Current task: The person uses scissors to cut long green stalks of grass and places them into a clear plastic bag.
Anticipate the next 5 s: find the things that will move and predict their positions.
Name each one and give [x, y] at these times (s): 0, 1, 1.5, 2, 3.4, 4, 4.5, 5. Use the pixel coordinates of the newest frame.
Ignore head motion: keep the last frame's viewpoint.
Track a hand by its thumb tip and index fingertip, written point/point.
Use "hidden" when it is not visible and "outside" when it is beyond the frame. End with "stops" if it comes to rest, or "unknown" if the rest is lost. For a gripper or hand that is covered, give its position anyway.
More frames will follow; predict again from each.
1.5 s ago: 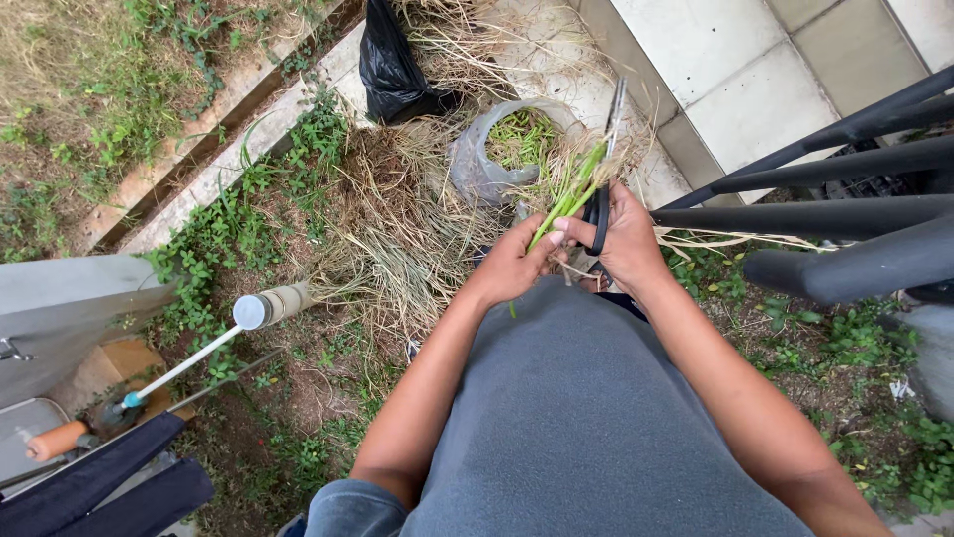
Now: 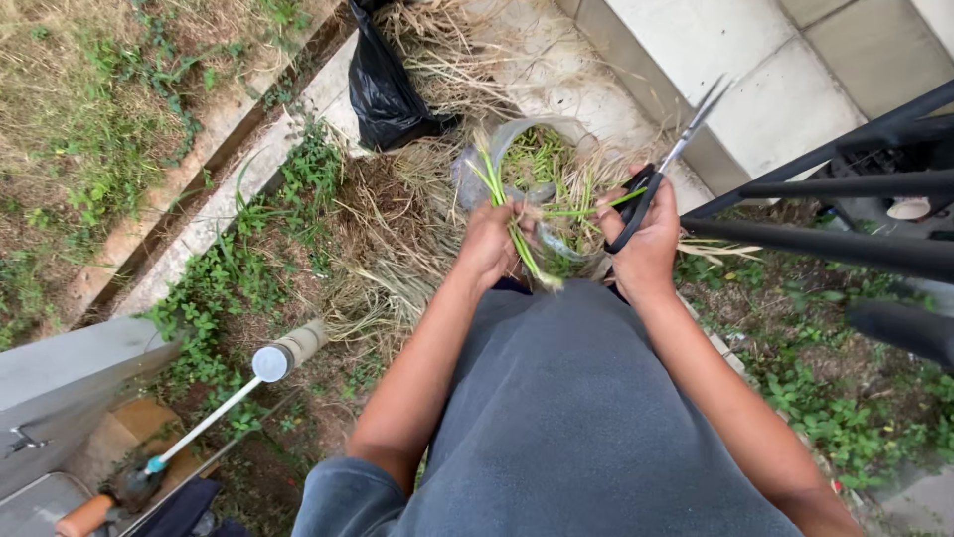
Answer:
black-handled scissors: [662, 167] [637, 144] [582, 194] [567, 193] [556, 199] [560, 196] [554, 202] [551, 197]
bunch of green grass stalks: [502, 209] [497, 160] [468, 132] [481, 140] [493, 149] [495, 146] [477, 140] [504, 147]
left hand: [514, 202]/[524, 203] [537, 178]/[535, 167] [503, 141]/[502, 138] [514, 151]/[512, 144] [521, 165]/[520, 160] [523, 163]/[522, 158] [508, 149]/[507, 147] [530, 161]/[526, 155]
right hand: [600, 209]/[632, 173] [586, 159]/[606, 143] [565, 210]/[567, 201] [551, 213]/[551, 209] [540, 219]/[541, 216] [543, 218]/[545, 217] [541, 224]/[539, 214] [536, 222]/[538, 215]

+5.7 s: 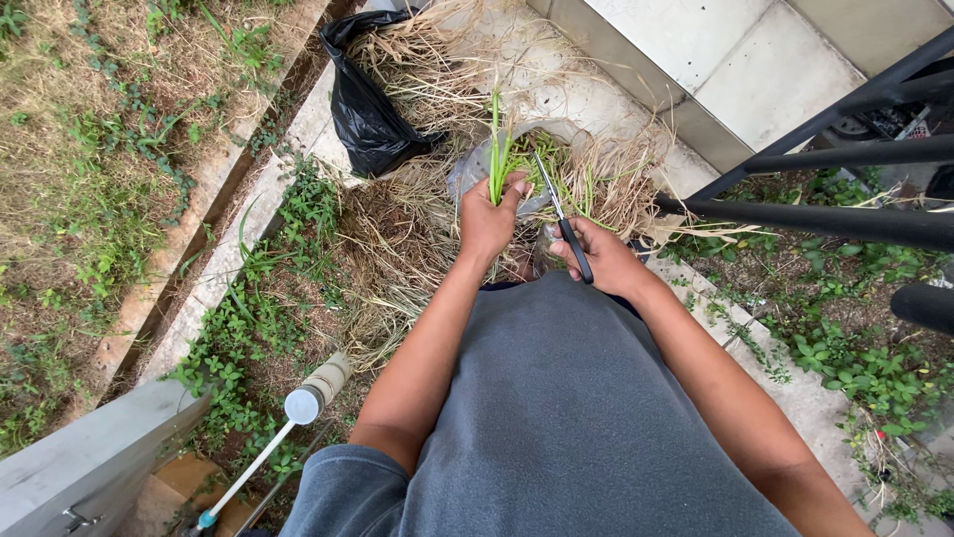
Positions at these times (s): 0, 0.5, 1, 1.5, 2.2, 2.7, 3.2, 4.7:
black-handled scissors: [562, 216] [557, 221] [555, 223] [563, 222] [584, 213] [624, 151] [631, 154] [559, 233]
bunch of green grass stalks: [496, 176] [479, 178] [502, 176] [512, 174] [502, 172] [545, 197] [412, 168] [440, 181]
left hand: [524, 185]/[524, 178] [512, 180]/[513, 174] [529, 184]/[527, 185] [536, 186]/[535, 188] [525, 173]/[529, 168] [535, 215]/[537, 217] [424, 182]/[437, 185] [482, 178]/[473, 176]
right hand: [551, 248]/[550, 237] [549, 251]/[546, 234] [545, 251]/[544, 240] [553, 252]/[556, 246] [570, 239]/[572, 234] [575, 190]/[598, 167] [584, 189]/[609, 166] [544, 256]/[546, 231]

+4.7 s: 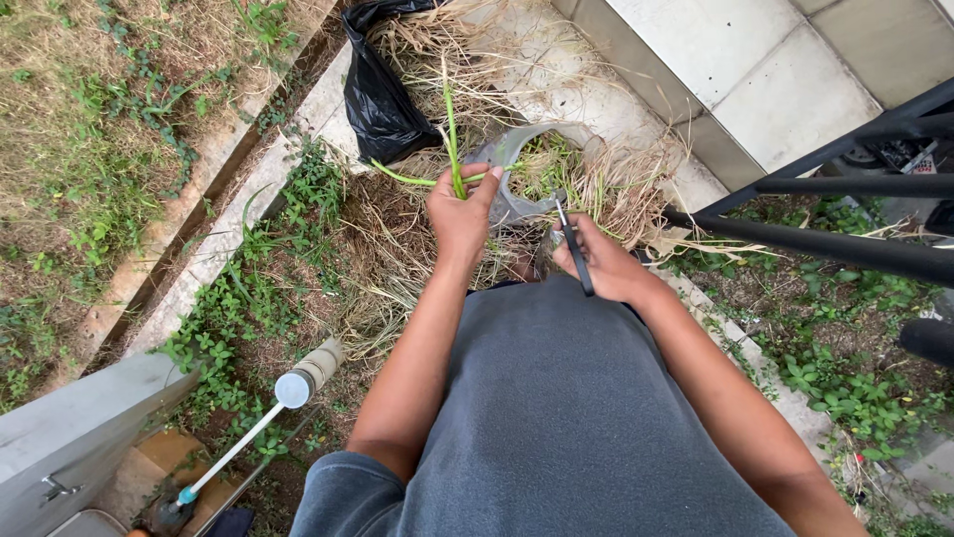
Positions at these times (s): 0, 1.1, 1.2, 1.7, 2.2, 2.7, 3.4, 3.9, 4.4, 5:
black-handled scissors: [568, 234] [572, 202] [575, 201] [563, 206] [565, 213] [577, 210] [562, 215] [623, 157] [607, 171] [569, 204]
bunch of green grass stalks: [456, 170] [478, 168] [476, 168] [484, 167] [483, 167] [480, 171] [497, 169] [527, 180] [475, 170] [504, 168]
left hand: [498, 172]/[489, 168] [517, 172]/[508, 170] [516, 171]/[505, 169] [523, 174]/[515, 173] [520, 173]/[512, 173] [505, 172]/[507, 165] [525, 172]/[526, 172] [540, 189]/[549, 185] [506, 175]/[507, 175] [529, 173]/[530, 167]
right hand: [552, 256]/[555, 231] [558, 231]/[560, 222] [560, 227]/[561, 217] [549, 234]/[549, 224] [551, 243]/[555, 236] [562, 234]/[562, 227] [548, 246]/[553, 239] [577, 186]/[595, 170] [583, 189]/[586, 186] [554, 230]/[555, 225]

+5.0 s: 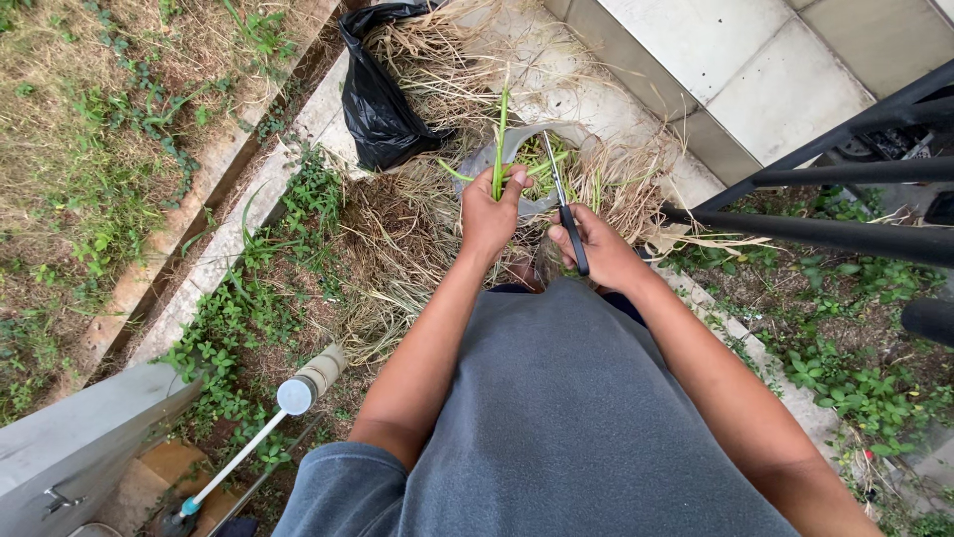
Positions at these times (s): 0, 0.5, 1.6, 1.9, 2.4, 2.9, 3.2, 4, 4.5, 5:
black-handled scissors: [563, 204] [586, 194] [564, 204] [560, 198] [564, 201] [554, 208] [554, 205] [612, 153] [605, 162] [564, 206]
bunch of green grass stalks: [498, 170] [501, 169] [466, 161] [482, 164] [484, 165] [489, 166] [490, 165] [517, 178] [471, 175] [485, 165]
left hand: [523, 174]/[524, 168] [526, 174]/[528, 168] [492, 156]/[494, 154] [510, 164]/[513, 161] [508, 167]/[510, 166] [515, 165]/[517, 164] [517, 165]/[518, 165] [533, 184]/[542, 179] [500, 185]/[501, 181] [508, 171]/[506, 170]
right hand: [550, 230]/[550, 226] [565, 212]/[567, 209] [551, 230]/[551, 219] [548, 227]/[547, 216] [550, 229]/[553, 221] [544, 235]/[546, 225] [543, 234]/[544, 225] [569, 191]/[587, 169] [586, 179]/[582, 179] [553, 235]/[552, 227]

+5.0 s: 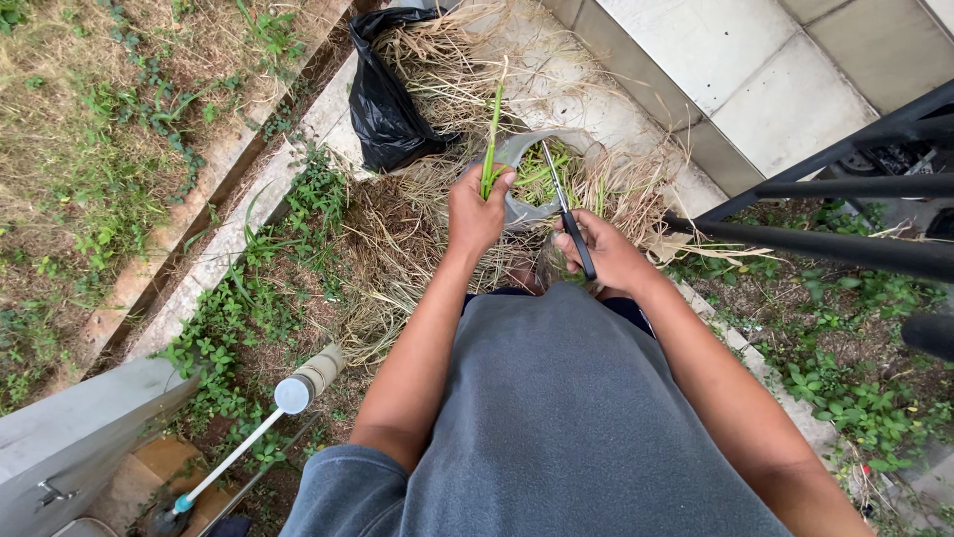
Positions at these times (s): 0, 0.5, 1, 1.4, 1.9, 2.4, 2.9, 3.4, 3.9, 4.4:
black-handled scissors: [566, 210] [574, 208] [562, 218] [565, 210] [573, 207] [557, 212] [564, 217] [554, 218] [579, 208] [617, 177]
bunch of green grass stalks: [489, 169] [476, 163] [487, 169] [494, 173] [482, 174] [497, 173] [489, 174] [497, 174] [505, 169] [539, 190]
left hand: [511, 175]/[509, 174] [507, 169]/[506, 172] [512, 175]/[516, 175] [518, 176]/[521, 183] [508, 179]/[510, 176] [524, 183]/[527, 179] [516, 178]/[516, 178] [526, 179]/[525, 183] [524, 172]/[526, 166] [546, 199]/[561, 210]
right hand: [555, 239]/[554, 231] [562, 235]/[561, 231] [553, 245]/[549, 236] [554, 238]/[552, 230] [563, 231]/[559, 226] [549, 241]/[548, 234] [552, 241]/[551, 233] [545, 247]/[547, 239] [566, 236]/[567, 230] [583, 207]/[592, 193]

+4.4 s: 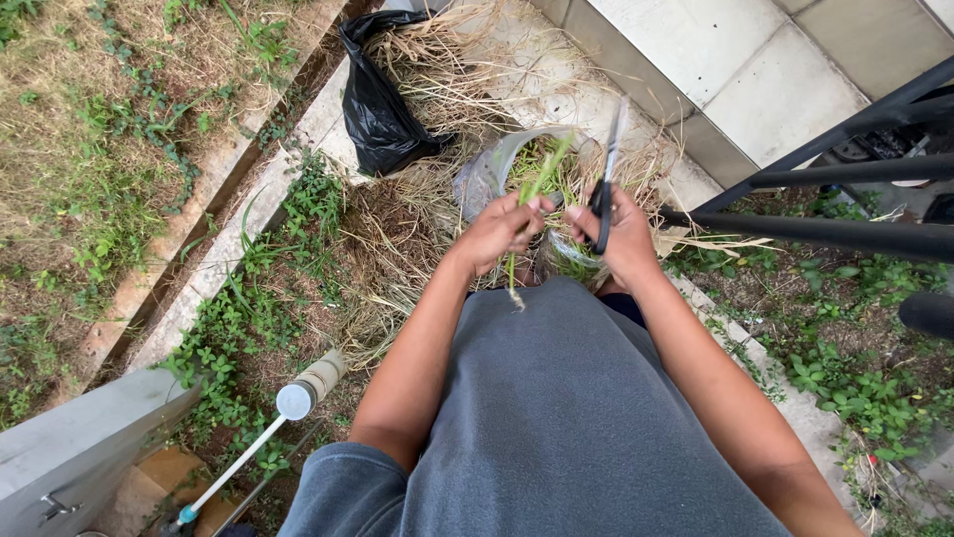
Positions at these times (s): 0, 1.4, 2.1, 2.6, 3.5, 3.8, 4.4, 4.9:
black-handled scissors: [607, 179] [598, 181] [580, 200] [550, 212] [552, 226] [553, 215] [547, 222] [551, 215]
bunch of green grass stalks: [529, 194] [496, 184] [445, 186] [465, 184] [463, 191] [475, 194] stops
left hand: [536, 202]/[551, 213] [507, 189]/[490, 167] [461, 179]/[476, 177] [486, 175]/[497, 167] [486, 186]/[491, 176] [500, 189]/[501, 183] [492, 187]/[491, 185] [503, 191]/[500, 186]
right hand: [573, 209]/[583, 196] [552, 218]/[565, 194] [566, 211]/[559, 213] [538, 234]/[532, 234] [539, 250]/[541, 241] stops

